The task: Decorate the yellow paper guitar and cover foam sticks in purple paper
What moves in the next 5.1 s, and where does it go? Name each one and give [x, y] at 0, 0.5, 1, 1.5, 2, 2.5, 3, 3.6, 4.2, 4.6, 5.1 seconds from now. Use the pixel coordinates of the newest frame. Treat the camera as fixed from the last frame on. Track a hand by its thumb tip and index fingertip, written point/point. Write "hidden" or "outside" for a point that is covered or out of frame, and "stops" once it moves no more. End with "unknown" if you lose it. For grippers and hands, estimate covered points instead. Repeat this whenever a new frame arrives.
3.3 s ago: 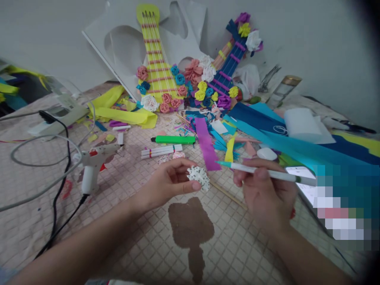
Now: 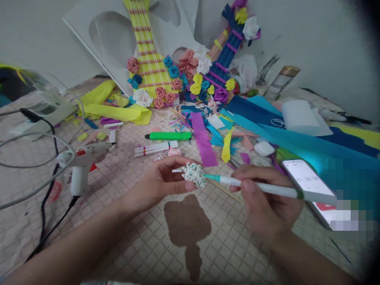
white paper flower with green dots: [194, 175] [193, 173] [193, 174] [192, 173] [192, 174] [191, 175] [190, 172] [188, 177] [189, 184] [192, 188] [192, 190]
white marker with green tip: [264, 188] [263, 200] [261, 186] [269, 194] [269, 202] [266, 203] [263, 210] [266, 213] [260, 210] [264, 211] [258, 208]
left hand: [197, 188]/[198, 167] [197, 188]/[193, 166] [196, 189]/[193, 168] [194, 187]/[190, 166] [197, 188]/[189, 169] [197, 190]/[186, 172] [196, 184]/[191, 164] [195, 192]/[191, 171] [198, 203]/[194, 180] [202, 208]/[193, 185] [201, 214]/[198, 184]
right hand: [240, 183]/[236, 179] [233, 195]/[230, 190] [236, 181]/[233, 178] [245, 185]/[242, 187] [240, 195]/[236, 189] [237, 198]/[235, 194] [234, 202]/[230, 198] [233, 207]/[230, 199] [228, 207]/[225, 198] [231, 206]/[228, 198] [227, 205]/[223, 202]

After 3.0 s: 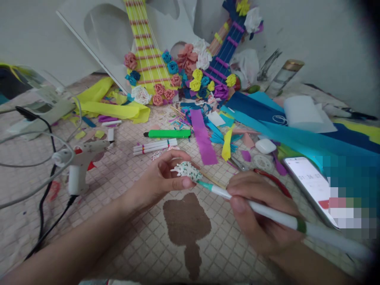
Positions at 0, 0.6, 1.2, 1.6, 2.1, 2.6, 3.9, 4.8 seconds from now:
white paper flower with green dots: [188, 171] [186, 176] [187, 183] [190, 188] [190, 190] [193, 190] [195, 190] [194, 186]
white marker with green tip: [264, 211] [267, 215] [260, 211] [265, 212] [259, 208] [261, 206] [261, 205] [273, 211]
left hand: [194, 183]/[189, 163] [193, 191]/[190, 170] [196, 203]/[192, 179] [200, 208]/[191, 185] [199, 214]/[197, 183] [201, 213]/[197, 180] [201, 212]/[201, 182] [199, 207]/[198, 178]
right hand: [233, 201]/[229, 198] [232, 207]/[229, 199] [228, 207]/[224, 199] [231, 206]/[227, 199] [226, 205]/[222, 203] [228, 202]/[223, 197] [233, 201]/[229, 199] [235, 202]/[233, 201]

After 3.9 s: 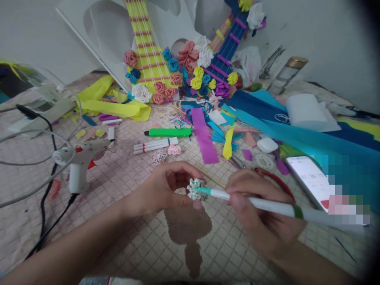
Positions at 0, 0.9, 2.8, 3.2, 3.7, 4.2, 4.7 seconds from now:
white paper flower with green dots: [196, 189] [195, 185] [195, 179] [194, 179] [188, 190] stops
white marker with green tip: [264, 204] [277, 211] [274, 205] [278, 188] [282, 169] [279, 154] [241, 165]
white marker cap: hidden hidden hidden hidden hidden [177, 169] [186, 164]
left hand: [202, 211]/[202, 181] [200, 206]/[199, 177] [198, 194]/[199, 171] [197, 192]/[198, 170] [182, 191]/[188, 174] [179, 169]/[180, 168] [185, 167]/[186, 164]
right hand: [235, 200]/[231, 198] [237, 202]/[235, 201] [246, 199]/[246, 206] unknown

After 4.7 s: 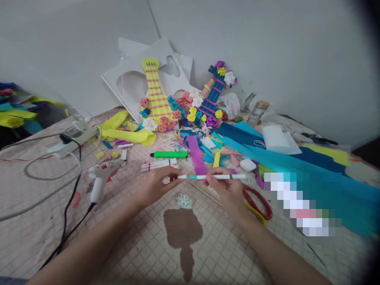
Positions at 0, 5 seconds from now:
white marker with green tip: [218, 177] [127, 153]
left hand: [182, 180]/[183, 178] [151, 249]/[167, 247]
right hand: [207, 176]/[209, 177] [181, 214]/[175, 193]

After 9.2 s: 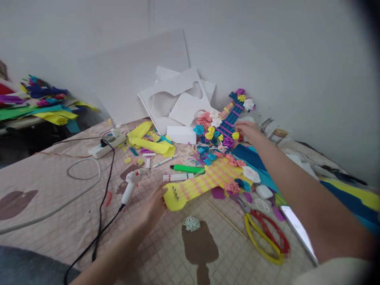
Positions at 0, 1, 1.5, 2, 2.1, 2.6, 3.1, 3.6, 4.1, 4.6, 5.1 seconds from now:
white paper flower with green dots: [191, 223] [191, 223] [191, 223] [191, 223] [191, 223] [192, 227] [191, 201] [195, 229] stops
yellow paper guitar: [211, 179] [209, 184] [209, 184] [209, 184] [209, 184] [209, 184] [209, 184] [207, 180] [213, 172] [215, 191] [215, 191]
white hot glue gun: [133, 181] [132, 181] [145, 192] [212, 207] [232, 206] [275, 196] [257, 186] [254, 187] [256, 184] stops
left hand: [169, 188]/[168, 182] [125, 201]/[126, 193] [140, 200]/[137, 198] [192, 245]/[194, 214] [181, 244]/[182, 214] [191, 234]/[200, 224] [193, 210]/[198, 198] [169, 198]/[170, 176] [177, 183]/[173, 165] [178, 193]/[182, 183] [193, 192]/[200, 186]
right hand: [232, 125]/[230, 125] [197, 224]/[192, 213] [187, 242]/[181, 235] unknown

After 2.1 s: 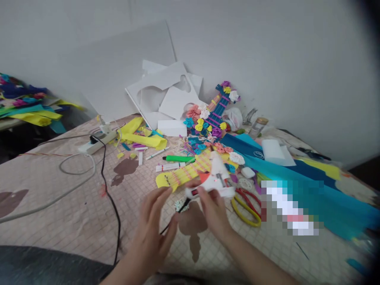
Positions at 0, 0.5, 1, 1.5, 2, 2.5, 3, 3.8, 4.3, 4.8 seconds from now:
white paper flower with green dots: [181, 206] [184, 206] [182, 183] [187, 207] [187, 207] [187, 207] [187, 207] [187, 207] [189, 207] [173, 186]
yellow paper guitar: [196, 168] [196, 168] [196, 168] [196, 165] [200, 157] [203, 174] stops
white hot glue gun: [215, 180] [249, 168] [236, 163] [234, 165] [236, 162] [236, 161] [237, 161] [236, 162] [237, 162] [224, 174]
small pink paper flower: hidden hidden hidden hidden hidden [184, 170] [185, 171] [162, 174] stops
white paper flower with red dots: hidden hidden hidden hidden hidden hidden [181, 172] [154, 178] [154, 178] hidden
left hand: [172, 215]/[171, 189] [183, 211]/[191, 202] [183, 190]/[187, 180] [162, 184]/[162, 165] [169, 170]/[164, 154] [170, 180]/[174, 171] [185, 178]/[191, 172] [174, 202]/[184, 194] [189, 211]/[194, 203] [169, 184]/[173, 178]
right hand: [199, 188]/[193, 190] [238, 175]/[231, 175] [227, 170]/[219, 169] [224, 172]/[220, 172] [226, 169]/[222, 169] [226, 168]/[223, 168] [227, 168]/[223, 167] [226, 168]/[222, 168] [226, 170]/[222, 170] [215, 183]/[212, 184]

